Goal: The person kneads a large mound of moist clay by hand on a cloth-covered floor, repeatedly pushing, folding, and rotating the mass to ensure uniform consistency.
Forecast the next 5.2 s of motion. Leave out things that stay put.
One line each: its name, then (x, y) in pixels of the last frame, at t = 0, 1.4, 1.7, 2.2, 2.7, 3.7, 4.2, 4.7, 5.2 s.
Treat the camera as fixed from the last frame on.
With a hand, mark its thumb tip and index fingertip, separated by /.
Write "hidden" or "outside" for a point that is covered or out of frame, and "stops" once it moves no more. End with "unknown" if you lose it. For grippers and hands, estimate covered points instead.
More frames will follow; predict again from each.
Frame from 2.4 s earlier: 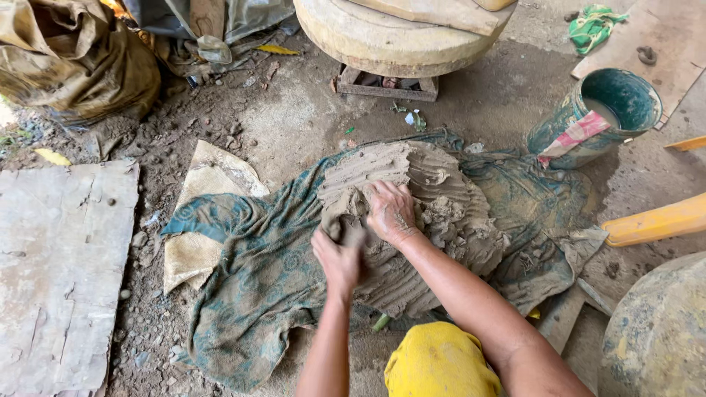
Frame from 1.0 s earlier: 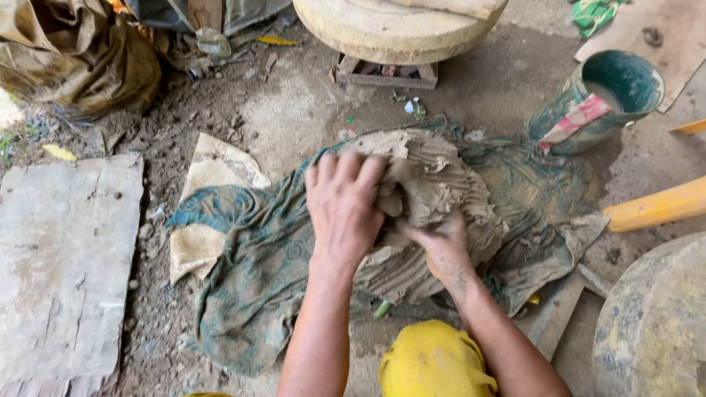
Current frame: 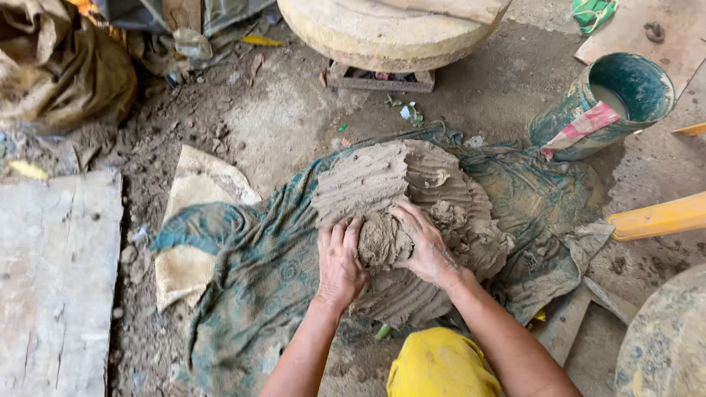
lump of moist grey-brown clay: (379, 239) (370, 221) (373, 213) (375, 210) (375, 218) (375, 219) (376, 219) (371, 215) (373, 212)
left hand: (372, 268)/(356, 217) (356, 199)/(354, 192) (356, 197)/(355, 190) (359, 194)/(353, 184) (354, 197)/(350, 188) (354, 192)/(352, 183) (355, 197)/(351, 189) (353, 191)/(350, 187) (352, 192)/(347, 186)
right hand: (393, 265)/(392, 210) (356, 258)/(364, 226) (366, 276)/(367, 244) (368, 251)/(368, 229) (398, 266)/(388, 264) (415, 247)/(411, 233) (386, 249)/(408, 206) (390, 204)/(394, 170) (400, 218)/(397, 179)

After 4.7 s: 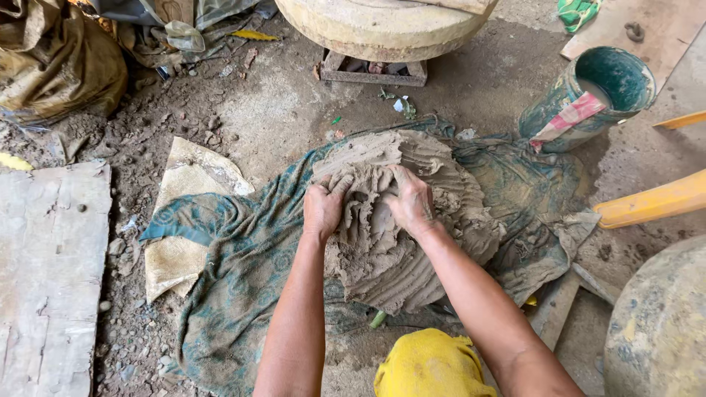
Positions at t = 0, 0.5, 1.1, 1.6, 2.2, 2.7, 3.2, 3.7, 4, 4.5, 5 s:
lump of moist grey-brown clay: (366, 205) (368, 202) (374, 214) (369, 192) (378, 222) (377, 213) (370, 196) (374, 207) (372, 203) (371, 203) (369, 209)
left hand: (348, 179)/(345, 177) (348, 181)/(342, 176) (370, 219)/(351, 194) (352, 204)/(346, 184) (373, 252)/(360, 196) (370, 247)/(353, 195) (381, 207)/(345, 170) (362, 194)/(348, 185) stops
right hand: (385, 196)/(388, 162) (394, 209)/(391, 169) (387, 224)/(391, 191) (393, 195)/(381, 163) (393, 245)/(378, 203) (398, 234)/(386, 193) (377, 197)/(376, 173) (379, 222)/(374, 220) (375, 218)/(370, 215) (380, 222)/(371, 221) (394, 224)/(393, 220)

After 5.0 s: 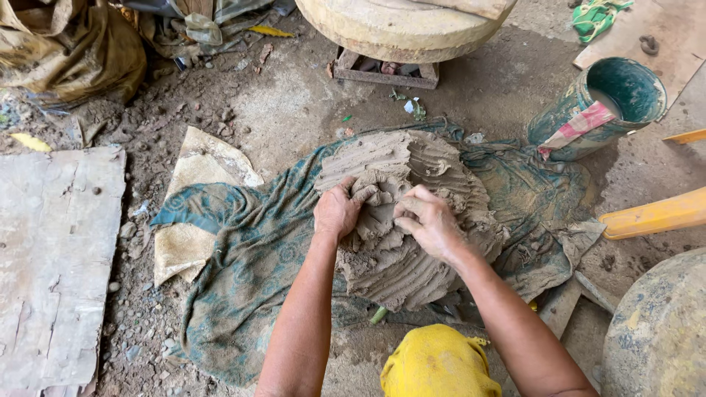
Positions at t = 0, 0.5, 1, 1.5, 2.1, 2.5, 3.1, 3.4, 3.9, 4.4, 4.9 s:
lump of moist grey-brown clay: (375, 205) (381, 215) (371, 216) (361, 237) (382, 230) (375, 232) (365, 202) (374, 232) (371, 205) (382, 235) (369, 198)
left hand: (374, 190)/(356, 178) (354, 200)/(303, 174) (353, 245)/(328, 216) (357, 252)/(329, 240) (422, 292)/(415, 245) (394, 270)/(344, 213) (351, 210)/(332, 188) (372, 267)/(343, 204) (357, 213)/(348, 188) (372, 274)/(360, 209) (351, 200)/(341, 179)
right hand: (399, 220)/(399, 217) (489, 150)/(606, 59) (374, 214)/(366, 163) (382, 239)/(382, 222) (437, 223)/(439, 198) (394, 271)/(385, 197) (374, 204)/(389, 169) (397, 278)/(393, 209) (384, 211)/(388, 172) (392, 267)/(390, 203) (374, 166)/(372, 154)

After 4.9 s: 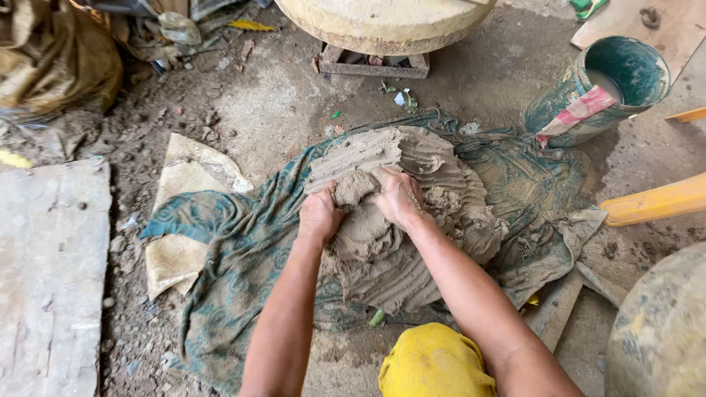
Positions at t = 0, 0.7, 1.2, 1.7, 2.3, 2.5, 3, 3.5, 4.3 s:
lump of moist grey-brown clay: (361, 205) (362, 216) (369, 247) (362, 217) (367, 221) (364, 222) (366, 228) (375, 227) (364, 227)
left hand: (343, 207)/(331, 186) (348, 227)/(342, 203) (359, 267)/(352, 220) (347, 211)/(342, 190) (349, 208)/(339, 185) (347, 212)/(337, 188) (349, 210)/(343, 192) (348, 212)/(343, 194) (373, 236)/(339, 208)
right hand: (363, 174)/(362, 160) (383, 213)/(368, 185) (380, 277)/(372, 230) (369, 209)/(362, 177) (376, 220)/(375, 223) (383, 225)/(384, 234) (374, 236)/(376, 237) (494, 152)/(582, 97) (371, 216)/(370, 192)

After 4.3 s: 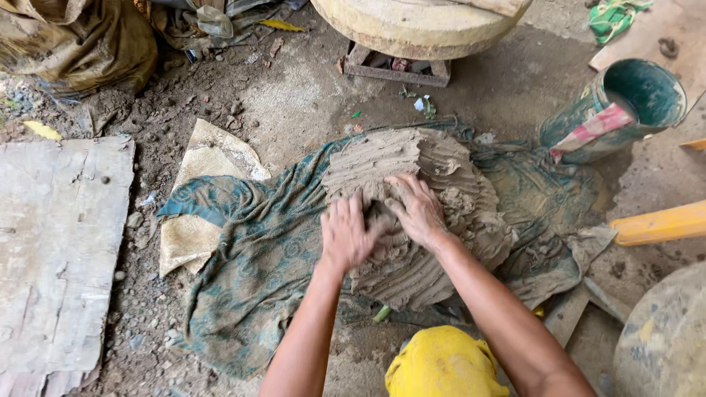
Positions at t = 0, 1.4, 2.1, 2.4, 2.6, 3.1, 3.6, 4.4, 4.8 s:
lump of moist grey-brown clay: (378, 212) (367, 214) (368, 213) (370, 225) (369, 268) (400, 227) (386, 238) (410, 227) (397, 203)
left hand: (387, 219)/(355, 192) (358, 210)/(349, 204) (355, 241)/(340, 202) (355, 252)/(337, 223) (352, 266)/(333, 250) (429, 293)/(457, 252) (378, 264)/(368, 228) (392, 250)/(390, 201) (385, 216)/(382, 194)
right hand: (386, 202)/(386, 177) (386, 201)/(385, 180) (375, 208)/(385, 164) (386, 223)/(385, 198) (384, 275)/(388, 255) (441, 193)/(434, 176) (409, 252)/(394, 199) (415, 253)/(420, 201) (419, 206)/(423, 173)

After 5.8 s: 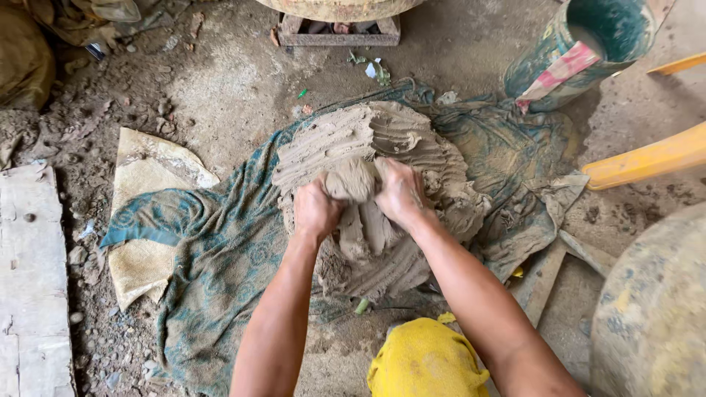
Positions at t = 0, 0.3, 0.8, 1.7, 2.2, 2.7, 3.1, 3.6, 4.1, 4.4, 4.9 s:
lump of moist grey-brown clay: (356, 193) (361, 219) (363, 199) (358, 208) (360, 207) (348, 211) (347, 210) (355, 211) (345, 213) (345, 208) (351, 219)
left hand: (342, 197)/(329, 176) (367, 256)/(340, 198) (355, 228)/(342, 183) (351, 219)/(342, 186) (350, 209)/(337, 191) (372, 248)/(306, 213) (322, 214)/(322, 206) (388, 252)/(315, 227) (323, 225)/(314, 211) (339, 219)/(313, 207) (329, 232)/(307, 207)
right hand: (375, 187)/(376, 159) (381, 261)/(386, 194) (380, 208)/(374, 169) (371, 220)/(359, 183) (384, 206)/(374, 187) (372, 194)/(373, 170) (370, 194)/(383, 166) (369, 192)/(372, 163) (357, 212)/(382, 154) (353, 186)/(357, 159) (373, 204)/(377, 193)

